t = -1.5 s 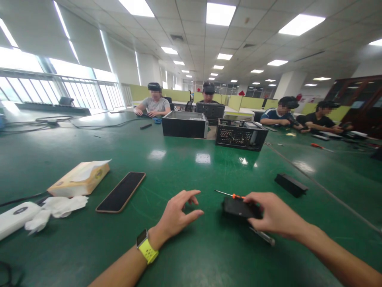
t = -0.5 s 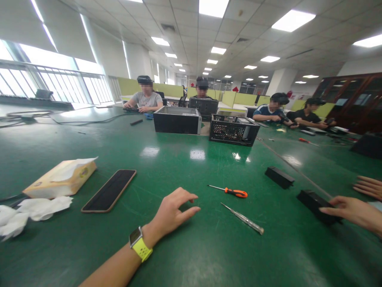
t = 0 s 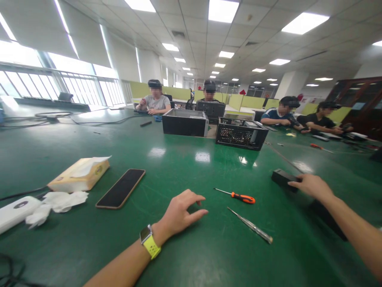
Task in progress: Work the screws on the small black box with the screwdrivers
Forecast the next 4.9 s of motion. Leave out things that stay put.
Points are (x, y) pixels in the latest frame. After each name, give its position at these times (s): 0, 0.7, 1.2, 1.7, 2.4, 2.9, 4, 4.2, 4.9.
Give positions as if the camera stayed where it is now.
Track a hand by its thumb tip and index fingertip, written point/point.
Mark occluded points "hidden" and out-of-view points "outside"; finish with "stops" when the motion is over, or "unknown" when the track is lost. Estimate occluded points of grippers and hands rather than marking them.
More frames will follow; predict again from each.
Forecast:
small black box: (285, 180) (214, 217) stops
orange and black screwdriver: (236, 195) (236, 195) (236, 195) (236, 195) (234, 186) (234, 186) (236, 192) (241, 195) (238, 192)
left hand: (205, 212)/(205, 202) (212, 228)/(210, 210) (208, 227)/(209, 209) stops
right hand: (288, 178)/(294, 183) (228, 230)/(225, 213) (229, 227)/(225, 214) (239, 199)/(239, 190) (239, 170)/(235, 168) (236, 174)/(232, 171) (241, 184)/(236, 176) (243, 187)/(239, 175) (245, 185)/(237, 173)

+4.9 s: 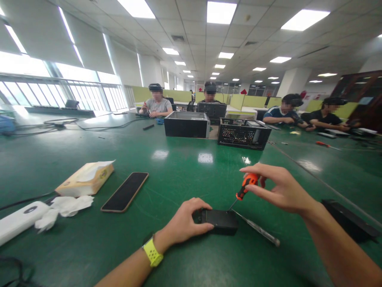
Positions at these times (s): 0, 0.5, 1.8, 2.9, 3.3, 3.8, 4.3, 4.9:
orange and black screwdriver: (242, 193) (244, 194) (241, 193) (235, 202) (234, 203) (234, 203) (234, 205) (234, 210)
right hand: (249, 186)/(240, 174) (248, 186)/(241, 173) (248, 188)/(241, 178) (237, 188)/(241, 190) (237, 189)/(240, 190) (237, 189)/(240, 190) (236, 193)/(243, 194) (242, 201)/(237, 190)

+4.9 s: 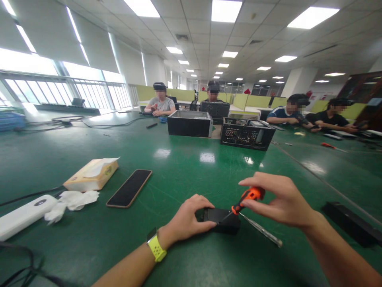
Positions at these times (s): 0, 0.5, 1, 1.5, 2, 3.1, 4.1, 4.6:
orange and black screwdriver: (238, 208) (240, 209) (236, 207) (237, 208) (241, 210) (242, 210) (244, 202) (244, 202)
thin silver screwdriver: (260, 229) (260, 229) (260, 229) (260, 229) (260, 229) (260, 229) (260, 229) (264, 222)
right hand: (246, 200)/(241, 189) (247, 199)/(241, 186) (250, 202)/(239, 188) (250, 203)/(246, 196) (248, 202)/(263, 202) (250, 204)/(243, 192) (255, 215)/(261, 214) (270, 230)/(272, 233)

